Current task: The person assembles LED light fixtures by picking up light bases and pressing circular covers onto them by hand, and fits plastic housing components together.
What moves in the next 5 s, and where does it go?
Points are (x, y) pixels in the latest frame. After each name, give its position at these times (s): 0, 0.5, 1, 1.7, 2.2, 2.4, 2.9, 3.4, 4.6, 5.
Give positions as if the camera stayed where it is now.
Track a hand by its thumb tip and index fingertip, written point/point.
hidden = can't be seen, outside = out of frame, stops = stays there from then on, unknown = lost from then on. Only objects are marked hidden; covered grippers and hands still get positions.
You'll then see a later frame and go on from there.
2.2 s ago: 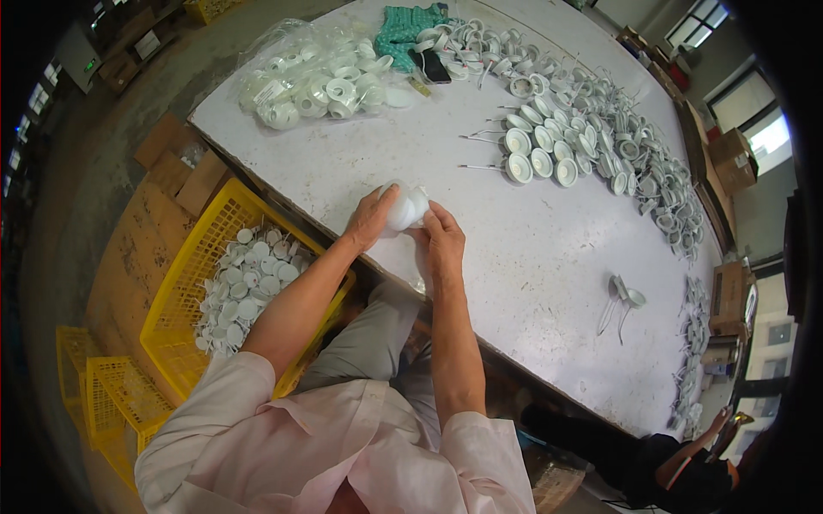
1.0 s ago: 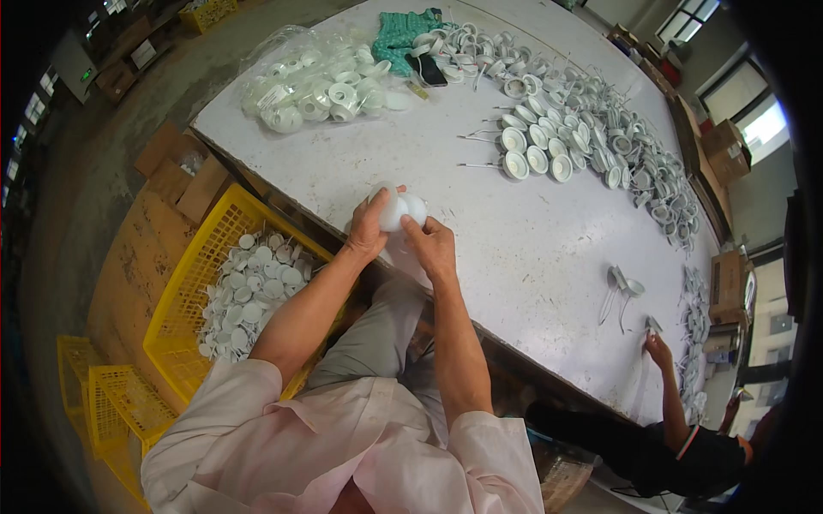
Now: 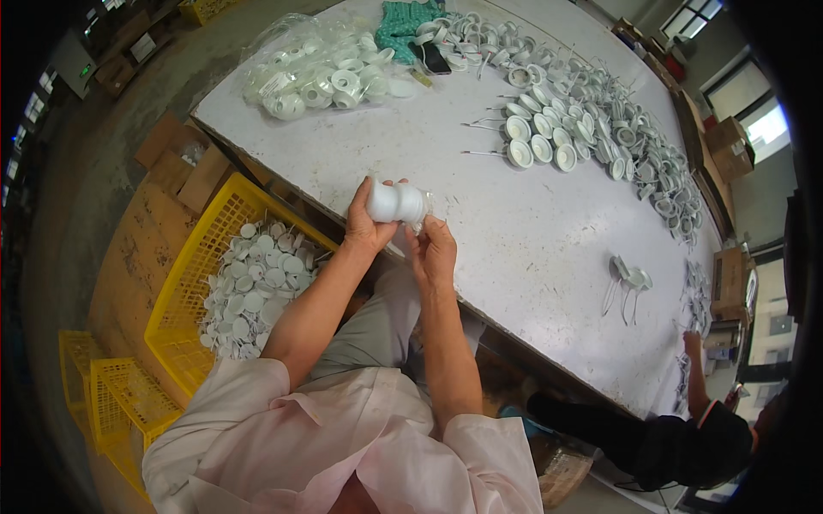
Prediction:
stack of white round covers: (396, 203) (396, 204) (391, 198) (424, 196) (462, 215) (472, 219) (498, 253) (497, 243) (505, 248) (505, 248)
clear plastic wrapper: (420, 216) (427, 208) (417, 218) (418, 240) (423, 254) (427, 256) (408, 121) hidden hidden hidden
white LED light base with wire: (619, 266) (619, 266) (619, 266) (619, 266) (619, 266) (619, 266) (619, 266) (619, 266) (606, 266) (543, 289)
left hand: (366, 176)/(385, 183) (371, 178)/(391, 187) (362, 173)/(384, 179) (425, 180)/(425, 185) (441, 233)/(438, 199) (439, 240)/(442, 220) (418, 106)/(413, 115) (476, 185)/(475, 173) (489, 227)/(488, 209) (509, 329)/(511, 300)
right hand: (432, 218)/(424, 221) (434, 215)/(436, 215) (433, 221)/(433, 211) (427, 202)/(426, 200) (481, 212)/(461, 205) (493, 218)/(472, 212) (500, 260)/(504, 251) (496, 257)/(509, 246) (600, 294)/(600, 296) (525, 333)/(520, 332)

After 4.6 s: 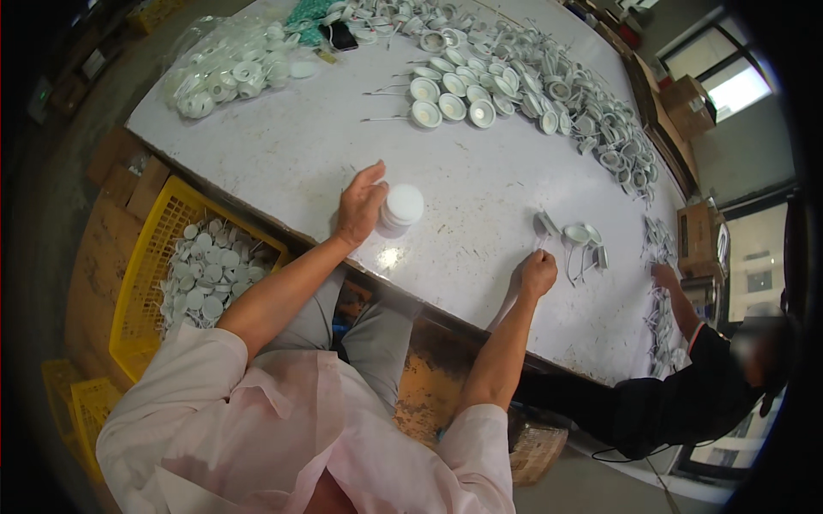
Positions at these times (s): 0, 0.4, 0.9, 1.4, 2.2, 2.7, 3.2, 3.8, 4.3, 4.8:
white LED light base with wire: (545, 224) (458, 254) (358, 261) (294, 238) (313, 278) (321, 275) (324, 279) (327, 286) (224, 261) hidden
white round cover disc: hidden hidden hidden hidden (438, 209) (382, 266) (331, 277) (334, 284) (225, 261) hidden
left hand: (384, 189)/(385, 170) (413, 294)/(416, 264) (363, 296)/(369, 256) (312, 266)/(307, 224) (325, 301)/(326, 262) (334, 299)/(334, 258) (333, 288)/(332, 258) (329, 288)/(332, 264) (219, 261)/(228, 256) (176, 287)/(172, 282)
right hand: (540, 253)/(541, 255) (443, 299)/(439, 299) (348, 323)/(348, 318) (407, 243)/(423, 237) (450, 209)/(450, 216) (391, 261)/(390, 260) (342, 271)/(351, 273) (339, 277)/(353, 281) (525, 264)/(531, 262) (554, 265)/(558, 267)

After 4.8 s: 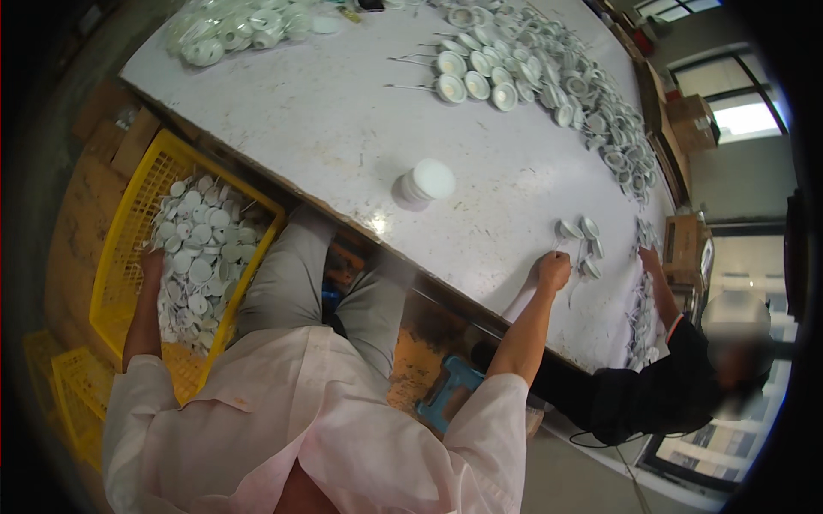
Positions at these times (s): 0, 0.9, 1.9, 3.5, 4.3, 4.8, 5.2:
white LED light base with wire: (567, 230) (348, 253) (313, 250) (325, 253) (208, 231) hidden hidden
white round cover disc: hidden hidden (450, 190) (340, 246) (207, 230) hidden hidden
white LED light base with wire: hidden hidden hidden hidden (577, 246) (575, 243) (537, 207)
white LED light base with wire: hidden hidden hidden hidden (578, 266) (578, 266) (552, 223)
left hand: (155, 254)/(150, 249) (366, 281)/(353, 222) (335, 272)/(324, 221) (337, 251)/(340, 220) (202, 225)/(203, 220) (155, 283)/(141, 276) (205, 265)/(197, 248)
right hand: (547, 247)/(549, 249) (350, 291)/(357, 288) (459, 194)/(454, 205) (349, 271)/(342, 250) (537, 270)/(545, 270) (566, 258)/(567, 273) (535, 234)/(537, 236)

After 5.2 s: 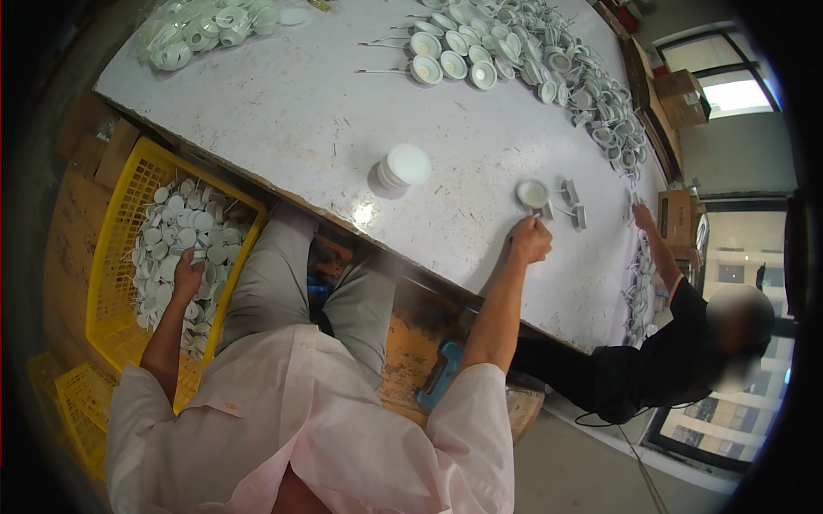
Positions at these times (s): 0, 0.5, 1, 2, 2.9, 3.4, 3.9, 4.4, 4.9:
white LED light base with wire: (531, 194) (512, 216) (317, 233) (306, 239) (311, 249) (212, 222) hidden hidden hidden
white round cover disc: hidden hidden hidden (395, 208) (323, 243) (216, 220) hidden hidden hidden
white LED light base with wire: (547, 209) (495, 190) (495, 190) (495, 190) (495, 190) (495, 190) (470, 207) (263, 249) (268, 258)
left hand: (198, 266)/(190, 249) (333, 281)/(337, 253) (347, 260)/(329, 202) (328, 268)/(325, 211) (319, 248)/(325, 216) (214, 217)/(218, 208) (178, 257)/(169, 248) (312, 270)/(296, 216) (308, 279)/(295, 234)
right hand: (530, 221)/(532, 223) (487, 243)/(489, 236) (410, 219)/(412, 220) (400, 227)/(399, 212) (332, 265)/(325, 247) (506, 216)/(517, 210) (464, 230)/(466, 228) (358, 236)/(363, 234) (436, 168)/(437, 183)

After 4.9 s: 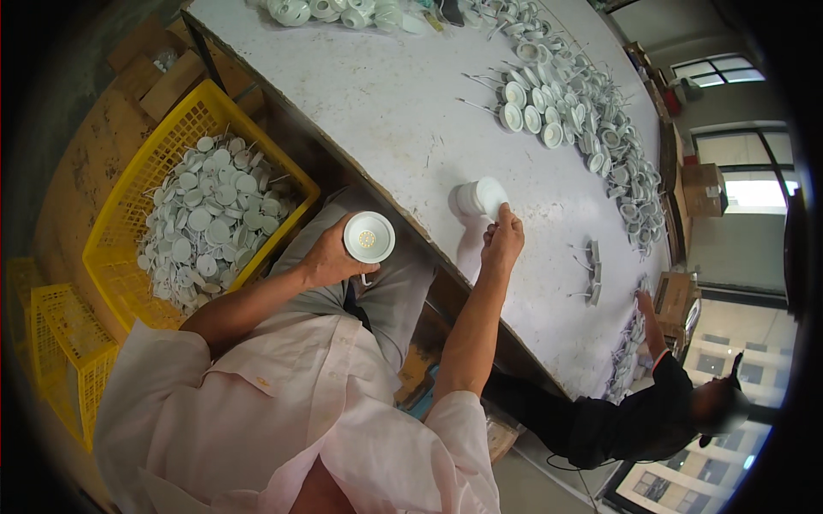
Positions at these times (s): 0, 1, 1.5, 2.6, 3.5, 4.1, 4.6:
white LED light base with wire: (369, 238) (402, 241) (401, 247) hidden hidden hidden hidden
white round cover disc: (492, 198) (408, 242) (399, 246) hidden hidden hidden hidden
white LED light base with wire: (593, 251) (593, 251) (593, 251) (580, 239) (438, 253) (398, 253) (413, 244)
white round cover disc: hidden hidden hidden hidden hidden (496, 203) (476, 229)
left hand: (376, 269)/(374, 224) (405, 261)/(409, 215) (401, 251)/(409, 223) (165, 217)/(153, 210) (428, 279)/(430, 226) (397, 275)/(396, 224) (408, 266)/(410, 217)
right hand: (505, 205)/(501, 217) (418, 244)/(424, 250) (408, 244)/(418, 254) (545, 254)/(545, 258) (423, 271)/(424, 265) (507, 209)/(500, 219) (479, 234)/(475, 236)

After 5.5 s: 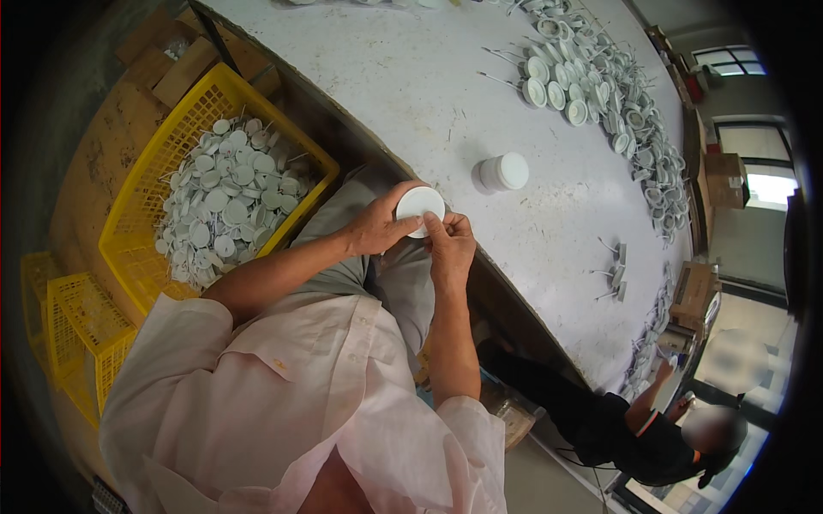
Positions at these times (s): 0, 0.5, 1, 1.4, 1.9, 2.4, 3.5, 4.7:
white LED light base with wire: (420, 212) (438, 215) (259, 160) hidden hidden hidden hidden hidden
white round cover disc: (420, 212) (418, 216) (247, 163) hidden hidden hidden hidden hidden
white LED light base with wire: (621, 253) (621, 253) (621, 253) (611, 238) (555, 217) (453, 220) (417, 213) (421, 212)
white round cover disc: hidden hidden hidden hidden hidden hidden (497, 208) (421, 211)
left hand: (421, 222)/(428, 187) (414, 221)/(423, 194) (238, 160)/(242, 154) (186, 199)/(176, 193) (323, 206)/(328, 198) (451, 251)/(451, 192) (420, 243)/(418, 189) (418, 213)/(425, 187)
right hand: (430, 213)/(441, 221) (424, 219)/(437, 227) (593, 249)/(600, 247) (577, 249)/(576, 249) (545, 235)/(550, 239) (450, 243)/(450, 234) (508, 209)/(502, 206) (417, 242)/(424, 215)

